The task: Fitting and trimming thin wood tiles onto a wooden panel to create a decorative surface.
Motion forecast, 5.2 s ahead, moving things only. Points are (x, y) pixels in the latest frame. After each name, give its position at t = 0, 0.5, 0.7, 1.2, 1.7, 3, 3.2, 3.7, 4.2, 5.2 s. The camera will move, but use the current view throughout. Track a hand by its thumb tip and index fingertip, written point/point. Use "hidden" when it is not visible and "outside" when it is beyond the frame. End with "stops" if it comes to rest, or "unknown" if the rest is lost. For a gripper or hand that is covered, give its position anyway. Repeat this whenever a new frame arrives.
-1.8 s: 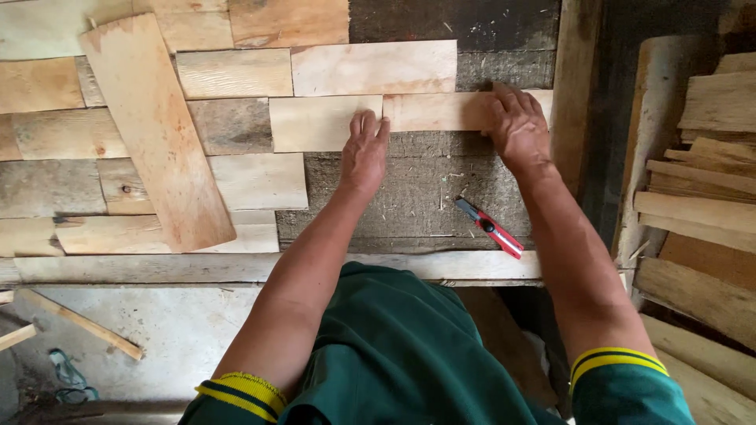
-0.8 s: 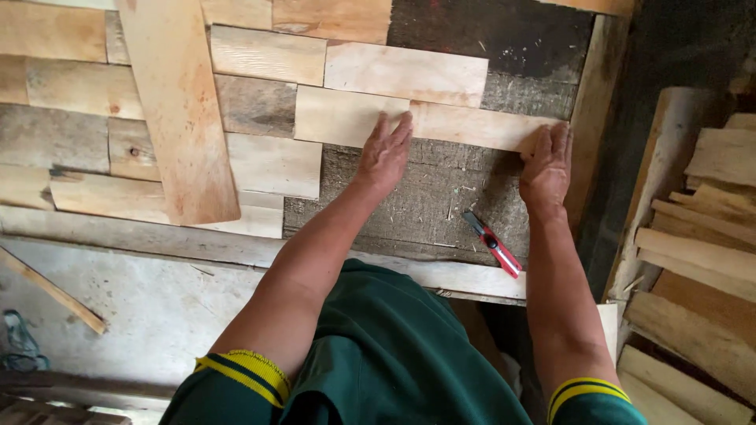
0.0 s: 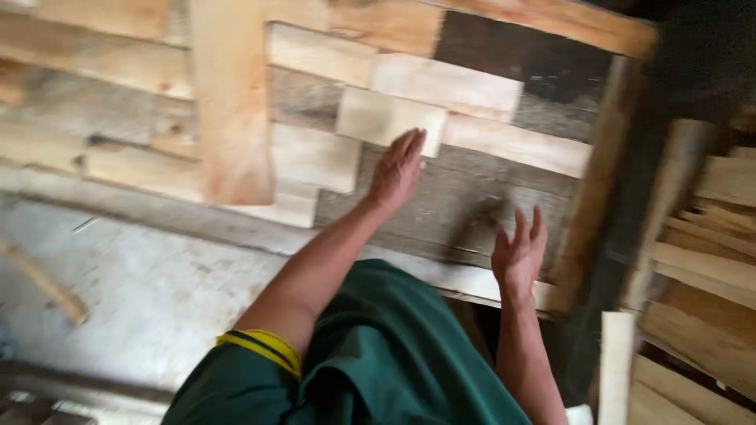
wide wood veneer sheet: (232, 78) (232, 78) (232, 78) (267, 81) (257, 85) (368, 114) (409, 138) (448, 157) (435, 177) (417, 192)
left hand: (419, 159)/(422, 130) (276, 173)/(222, 158) (275, 163)/(215, 144) (277, 157)/(215, 128) (236, 140)/(228, 140) (309, 140)/(311, 140) (284, 129)/(277, 122) (318, 145)/(317, 138) (301, 166)/(303, 168) (284, 189)/(293, 189)
right hand: (499, 230)/(518, 210) (454, 258)/(465, 238) (448, 254)/(460, 236) (447, 264)/(460, 245) (450, 264)/(464, 245) (482, 195)/(474, 186) (519, 196)/(514, 185) (565, 196)/(562, 179) (557, 202)/(555, 185) (544, 206)/(538, 197)

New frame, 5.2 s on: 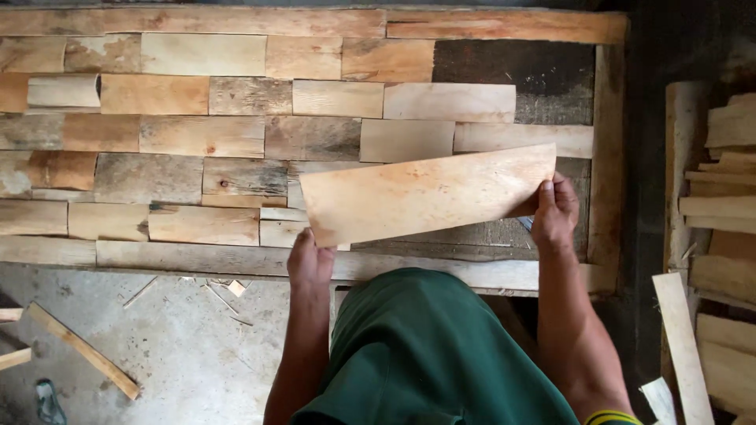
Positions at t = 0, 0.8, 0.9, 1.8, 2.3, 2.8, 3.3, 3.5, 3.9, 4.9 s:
wide wood veneer sheet: (429, 195) (433, 170) (432, 167) (411, 82) (412, 72) (412, 73) (405, 87) (411, 74) (412, 76) (444, 93)
left hand: (311, 221)/(318, 220) (323, 208)/(317, 191) (324, 200)/(317, 184) (309, 110)/(306, 95) (315, 97)/(309, 85) (313, 96)/(311, 85) (313, 99)/(308, 84) (314, 98)/(310, 84) (316, 99)/(310, 89) (341, 170)/(339, 163)
right hand: (547, 179)/(539, 173) (547, 162)/(541, 156) (544, 158)/(549, 155) (516, 88)/(515, 81) (508, 80)/(509, 75) (508, 80)/(508, 75) (519, 90)/(517, 87) (510, 95)/(507, 97) (506, 94)/(506, 96) (559, 66)/(557, 69)

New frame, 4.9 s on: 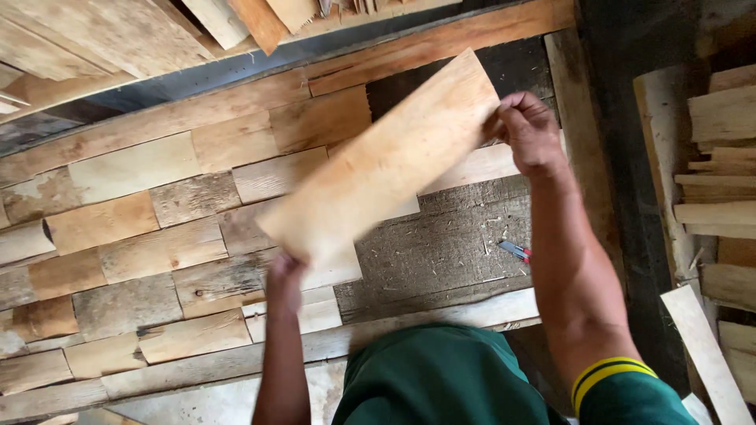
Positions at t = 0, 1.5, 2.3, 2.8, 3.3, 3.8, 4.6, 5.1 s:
wide wood veneer sheet: (382, 158) (399, 234) (398, 227) (398, 229) (398, 230) (395, 226) (399, 220) (398, 213)
red utility knife: (520, 253) hidden (527, 261) (529, 258) (400, 163) (397, 149) stops
left hand: (303, 257)/(299, 246) (408, 269)/(395, 232) (389, 239)/(396, 214) (392, 243)/(395, 216) (389, 250)/(394, 219) (391, 242)/(393, 215) (398, 228)/(393, 206) (396, 229)/(398, 207)
right hand: (498, 105)/(496, 113) (388, 127)/(389, 123) (513, 268)/(533, 247) (528, 272)/(538, 259) (408, 187)/(405, 156) (411, 175)/(401, 143) (404, 170)/(392, 137) (406, 166)/(398, 142)

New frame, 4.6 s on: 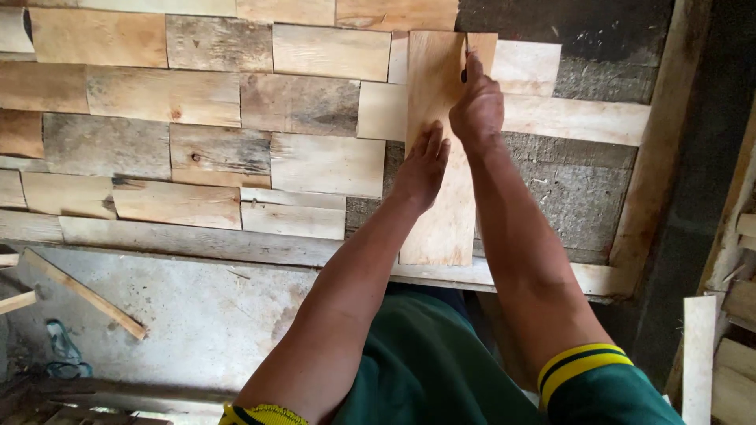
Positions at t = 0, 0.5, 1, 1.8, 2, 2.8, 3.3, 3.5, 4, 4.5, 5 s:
red utility knife: (464, 66) (467, 69) (472, 83) (471, 111) (471, 119) (470, 149) (467, 164) (466, 170) (465, 189) (464, 205) (463, 221)
left hand: (441, 158)/(444, 132) (437, 158)/(447, 135) (433, 163)/(451, 133) (435, 181)/(453, 137) (438, 186)/(454, 138) (438, 191)/(456, 134) (432, 189)/(457, 134) (427, 182)/(457, 136) (419, 176)/(455, 139) (420, 178)/(456, 139) (429, 191)/(456, 140)
right hand: (472, 94)/(474, 51) (475, 90)/(476, 60) (476, 105)/(477, 74) (479, 137)/(482, 104) (480, 140)/(480, 109) (476, 170)/(478, 139) (474, 180)/(472, 155) (475, 188)/(472, 165) (470, 209)/(471, 180) (470, 226)/(471, 198) (465, 242)/(468, 213)

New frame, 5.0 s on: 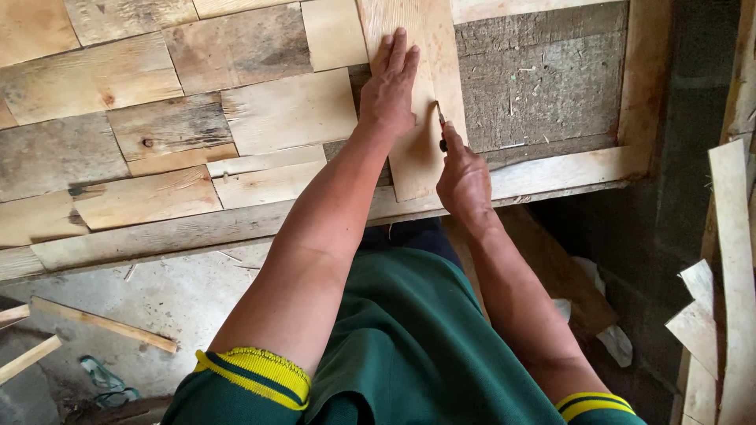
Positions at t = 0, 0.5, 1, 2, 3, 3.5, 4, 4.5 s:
wide wood veneer sheet: (412, 59) (412, 58) (411, 57) (413, 57) (412, 40) (411, 37) (413, 36) (413, 29)
red utility knife: (443, 135) (446, 147) (446, 167) (452, 193) (459, 192) (464, 207) (450, 23) outside
left hand: (400, 115)/(413, 44) (396, 109)/(412, 44) (396, 109)/(411, 44) (401, 108)/(412, 40) (403, 95)/(414, 26) (401, 85)/(414, 17) (401, 76)/(408, 15) (410, 82)/(405, 9)
right hand: (451, 157)/(447, 124) (451, 174)/(450, 139) (451, 191)/(450, 156) (441, 219)/(455, 186) (462, 221)/(461, 188) (471, 234)/(471, 199) (457, 51)/(455, 11) outside

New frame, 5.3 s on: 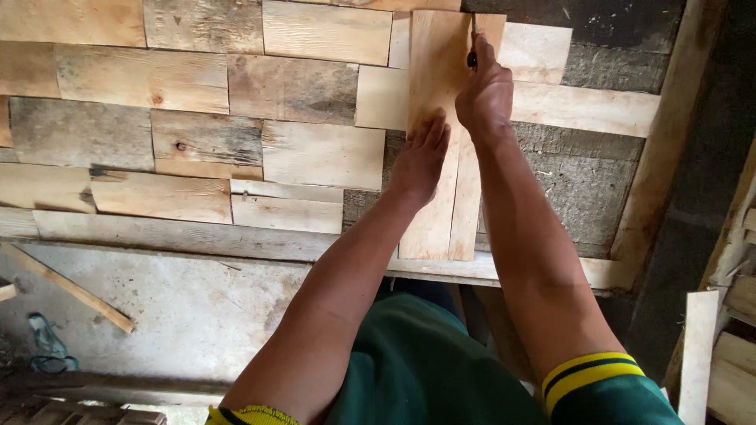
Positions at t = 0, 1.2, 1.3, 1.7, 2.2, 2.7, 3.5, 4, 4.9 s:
wide wood veneer sheet: (448, 136) (447, 144) (448, 144) (448, 146) (448, 145) (448, 148) (445, 156) (442, 154) (464, 157)
red utility knife: (472, 50) (468, 101) (469, 104) (470, 130) (466, 160) (461, 199) (566, 222) (561, 242) (561, 242)
left hand: (425, 165)/(445, 124) (427, 168)/(447, 129) (428, 167)/(447, 129) (430, 169)/(447, 132) (428, 171)/(447, 129) (426, 176)/(447, 129) (429, 193)/(439, 142) (423, 182)/(399, 163) (433, 162)/(423, 153)
right hand: (483, 73)/(482, 43) (477, 123)/(479, 90) (477, 126)/(479, 92) (479, 146)/(478, 112) (476, 175)/(471, 146) (468, 211)/(467, 180) (539, 228)/(569, 205) (477, 170)/(471, 168) (492, 188)/(497, 175)

